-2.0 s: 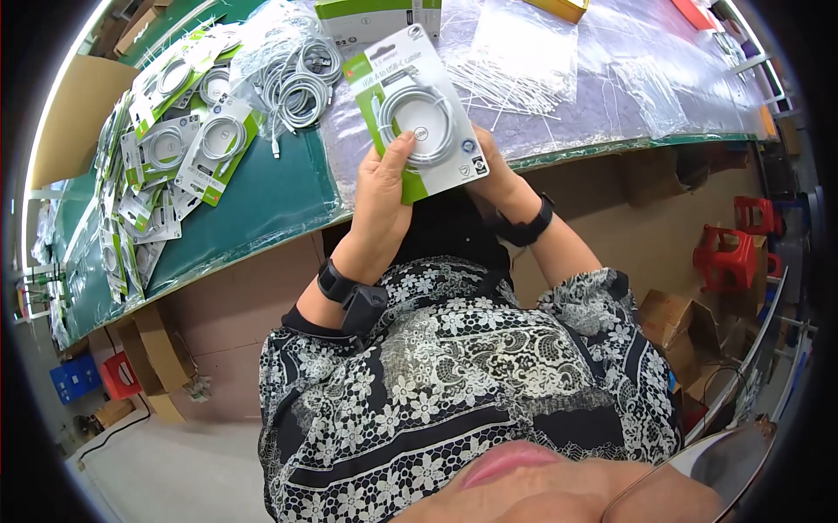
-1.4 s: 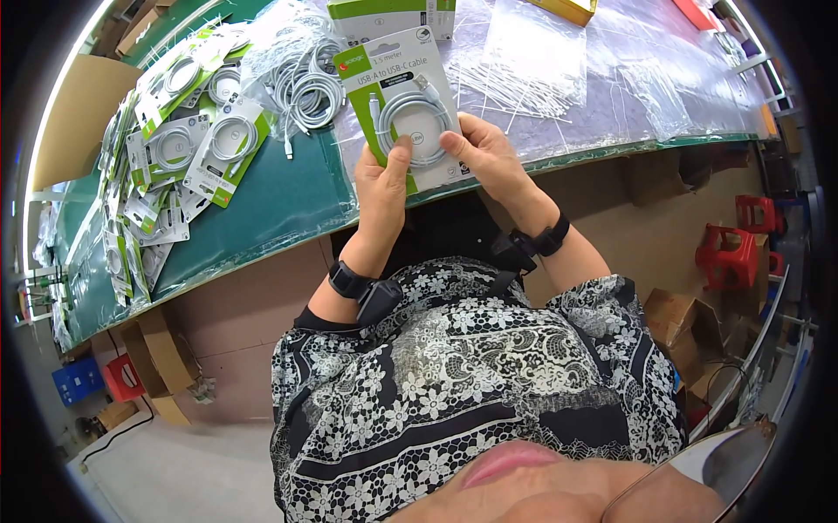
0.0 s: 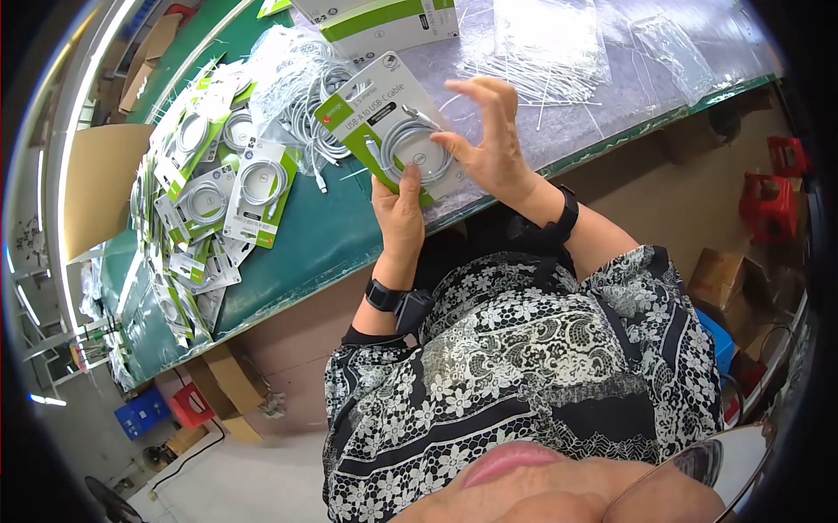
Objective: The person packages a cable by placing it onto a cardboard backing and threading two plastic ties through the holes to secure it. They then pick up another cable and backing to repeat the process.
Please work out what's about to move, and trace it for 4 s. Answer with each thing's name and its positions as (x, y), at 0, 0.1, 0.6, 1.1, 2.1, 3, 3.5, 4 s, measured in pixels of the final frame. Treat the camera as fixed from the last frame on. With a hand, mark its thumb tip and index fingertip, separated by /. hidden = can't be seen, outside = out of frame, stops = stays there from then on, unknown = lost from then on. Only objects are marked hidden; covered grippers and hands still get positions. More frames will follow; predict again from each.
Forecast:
white cable packaged on green-white card: (390, 133) (395, 132) (405, 137) (412, 137) (406, 139) (141, 146) hidden hidden
coiled white USB cable: (330, 136) (330, 136) (330, 136) (330, 136) (330, 136) (330, 136) (331, 132) (413, 104)
left hand: (412, 165)/(400, 144) (413, 167)/(401, 147) (415, 174)/(404, 154) (414, 164)/(409, 143) (411, 171)/(404, 152) (200, 164)/(217, 145) (314, 138)/(301, 125) (421, 174)/(423, 151)
right hand: (437, 128)/(451, 85) (436, 132)/(439, 94) (443, 124)/(440, 110) (454, 123)/(435, 127) (437, 110)/(411, 120) (439, 134)/(428, 134) (436, 136)/(427, 137) (439, 107)/(418, 108)

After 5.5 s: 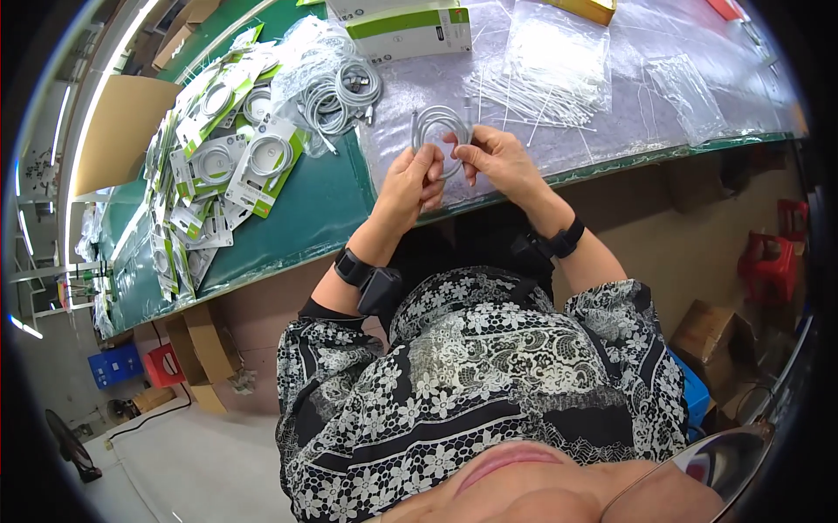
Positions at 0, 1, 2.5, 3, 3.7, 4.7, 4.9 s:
coiled white USB cable: (440, 140) (447, 74) (434, 106) (438, 114) (443, 136) (432, 157) (427, 161)
green-white cardboard backing card: hidden outside (426, 117) (431, 125) (440, 141) (429, 165) (425, 169)
left hand: (421, 145)/(442, 147) (364, 16)/(357, 13) (429, 145)/(436, 126) (437, 153)/(442, 132) (436, 165)/(449, 147) (423, 171)/(432, 166) (411, 174)/(418, 167)
right hand: (458, 152)/(448, 146) (463, 93)/(453, 86) (470, 149)/(463, 136) (477, 154)/(462, 154) (469, 169)/(458, 162) (448, 193)/(445, 186) (447, 190)/(444, 181)

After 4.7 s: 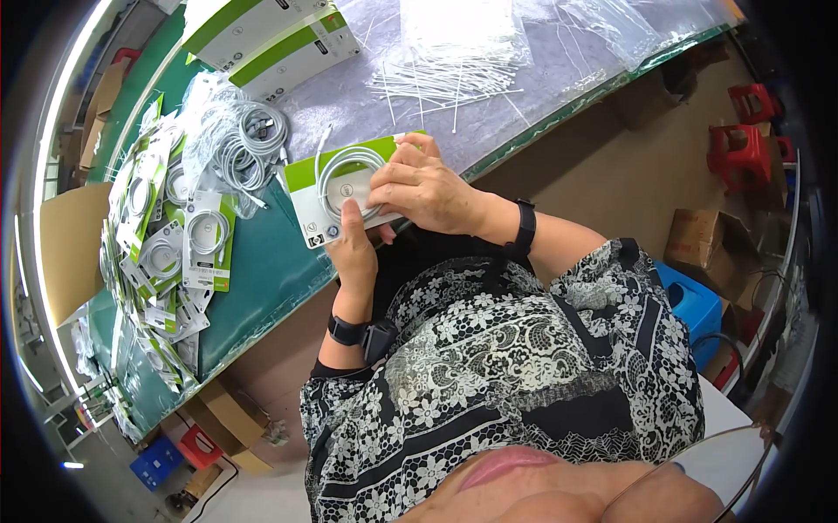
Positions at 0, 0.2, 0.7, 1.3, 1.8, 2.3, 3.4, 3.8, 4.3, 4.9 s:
coiled white USB cable: (352, 183) (349, 189) (331, 197) (279, 175) (278, 158) (276, 175) hidden hidden hidden (305, 165)
green-white cardboard backing card: (354, 190) (350, 195) (346, 197) (306, 160) (300, 132) (314, 161) (269, 156) (285, 147) (315, 149) (351, 153)
white plastic tie: hidden hidden hidden hidden hidden (328, 217) (313, 204) (316, 208) (314, 205) (354, 215)
left hand: (349, 199)/(358, 188) (339, 206)/(345, 194) (323, 208)/(329, 199) (277, 189)/(296, 174) (267, 176)/(289, 166) (275, 189)/(299, 164) (282, 192)/(287, 208) (287, 191)/(294, 206) unknown
right hand: (383, 211)/(377, 207) (380, 209)/(373, 203) (393, 92)/(388, 93) (344, 74)/(338, 70) (361, 188)/(361, 182) (356, 208)/(354, 204) (348, 194)/(359, 195) (345, 199)/(358, 196) (348, 199)/(359, 195) (376, 186)/(366, 164)

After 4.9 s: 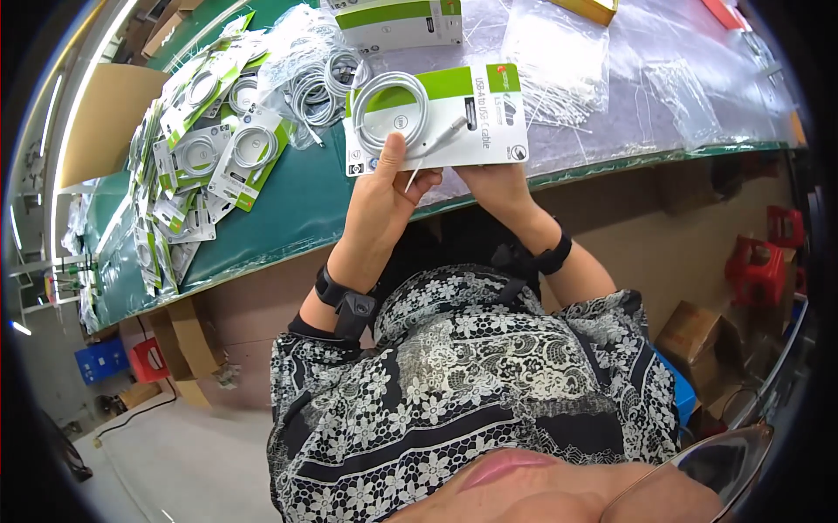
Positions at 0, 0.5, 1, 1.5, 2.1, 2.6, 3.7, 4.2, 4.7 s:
coiled white USB cable: (390, 112) (414, 110) (437, 117) (467, 153) (525, 170) (459, 137) hidden hidden hidden
green-white cardboard backing card: (436, 119) (445, 121) (446, 120) (449, 149) (482, 171) (445, 120) (503, 213) (506, 220) (504, 221)
white plastic tie: (415, 175) (443, 158) (451, 167) hidden hidden (457, 194) hidden hidden hidden
left hand: (387, 130)/(413, 123) (425, 135)/(427, 125) (427, 144)/(422, 124) (440, 175)/(431, 155) (447, 182)/(447, 163) (429, 147)/(412, 129) (460, 213)/(460, 198) (460, 220)/(463, 204) (463, 222)/(460, 205)
right hand: (445, 158)/(445, 134) (465, 168)/(457, 162) (473, 157)/(473, 159) (470, 176)/(463, 170) (464, 174)/(459, 162) (468, 139)/(452, 127) (480, 196)/(437, 193) (461, 236)/(424, 199) (468, 218)/(437, 194)

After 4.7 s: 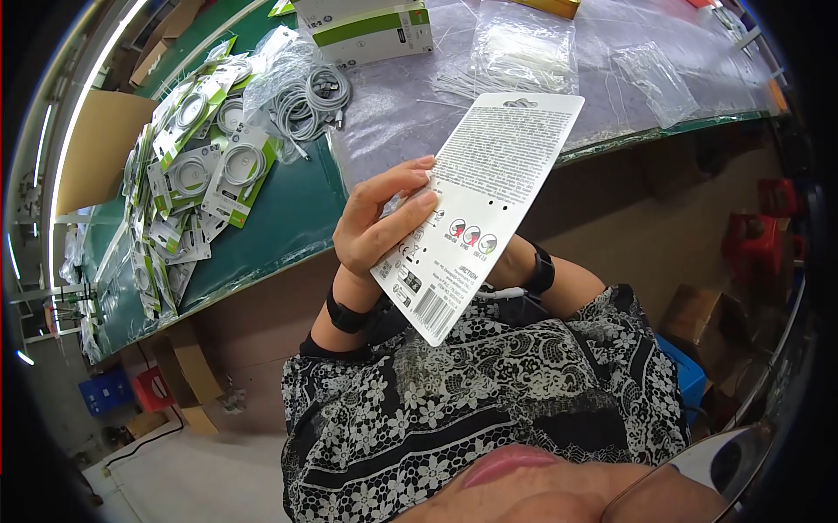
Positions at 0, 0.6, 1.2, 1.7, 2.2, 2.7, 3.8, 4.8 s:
coiled white USB cable: hidden hidden (413, 162) (414, 144) (407, 146) (407, 145) (414, 158) (401, 138)
green-white cardboard backing card: (478, 207) (475, 211) (380, 121) (395, 135) (390, 135) (385, 136) (402, 155) (391, 135)
white plastic tie: hidden hidden (430, 200) (428, 164) (419, 162) (416, 157) (424, 193) (416, 168)
left hand: (440, 213)/(433, 194) (441, 218)/(431, 198) (389, 162)/(376, 148) (400, 167)/(387, 144) (397, 171)/(381, 146) (396, 171)/(374, 145) (399, 184)/(384, 160) (380, 172)/(380, 149)
right hand: (445, 210)/(415, 191) (449, 188)/(416, 187) (444, 201)/(443, 194) (432, 168)/(442, 153) (441, 166)/(438, 157) (444, 167)/(437, 157) (425, 182)/(421, 149) (447, 150)/(423, 150)

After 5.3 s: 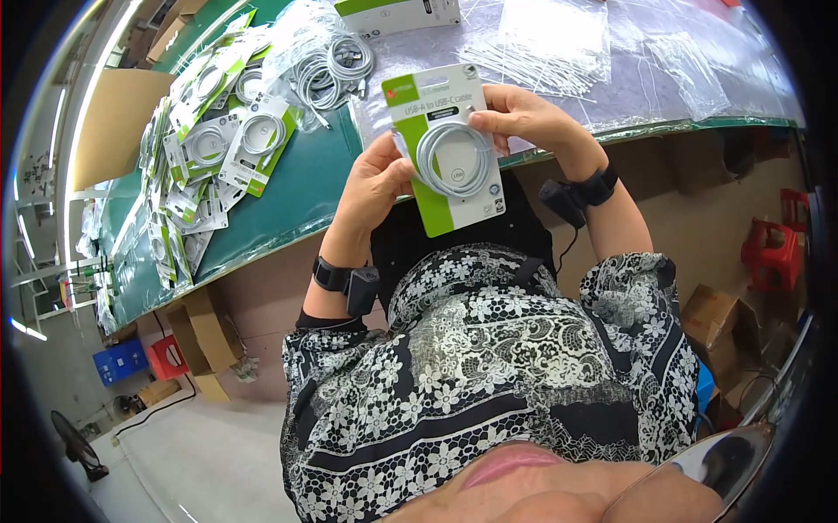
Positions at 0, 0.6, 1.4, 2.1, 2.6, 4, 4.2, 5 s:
coiled white USB cable: (454, 158) (439, 114) (435, 116) (406, 123) (414, 102) (396, 74) (392, 76) (422, 81)
green-white cardboard backing card: (444, 149) (426, 118) (420, 126) (402, 130) (421, 108) (415, 68) (411, 69) (445, 69)
white plastic tie: hidden hidden hidden (545, 89) (559, 87) (421, 119) (419, 116) (403, 118)
left hand: (407, 156)/(420, 136) (413, 141)/(412, 122) (411, 143)/(412, 123) (381, 147)/(376, 128) (385, 130)/(389, 112) (391, 114)/(400, 117) (390, 114)/(398, 115) (393, 115)/(424, 106)
right hand: (470, 115)/(463, 120) (441, 153)/(443, 132) (448, 139)/(442, 114) (554, 91)/(556, 89) (572, 86)/(575, 87) (454, 117)/(453, 115) (455, 116)/(454, 114) (447, 117)/(444, 108)

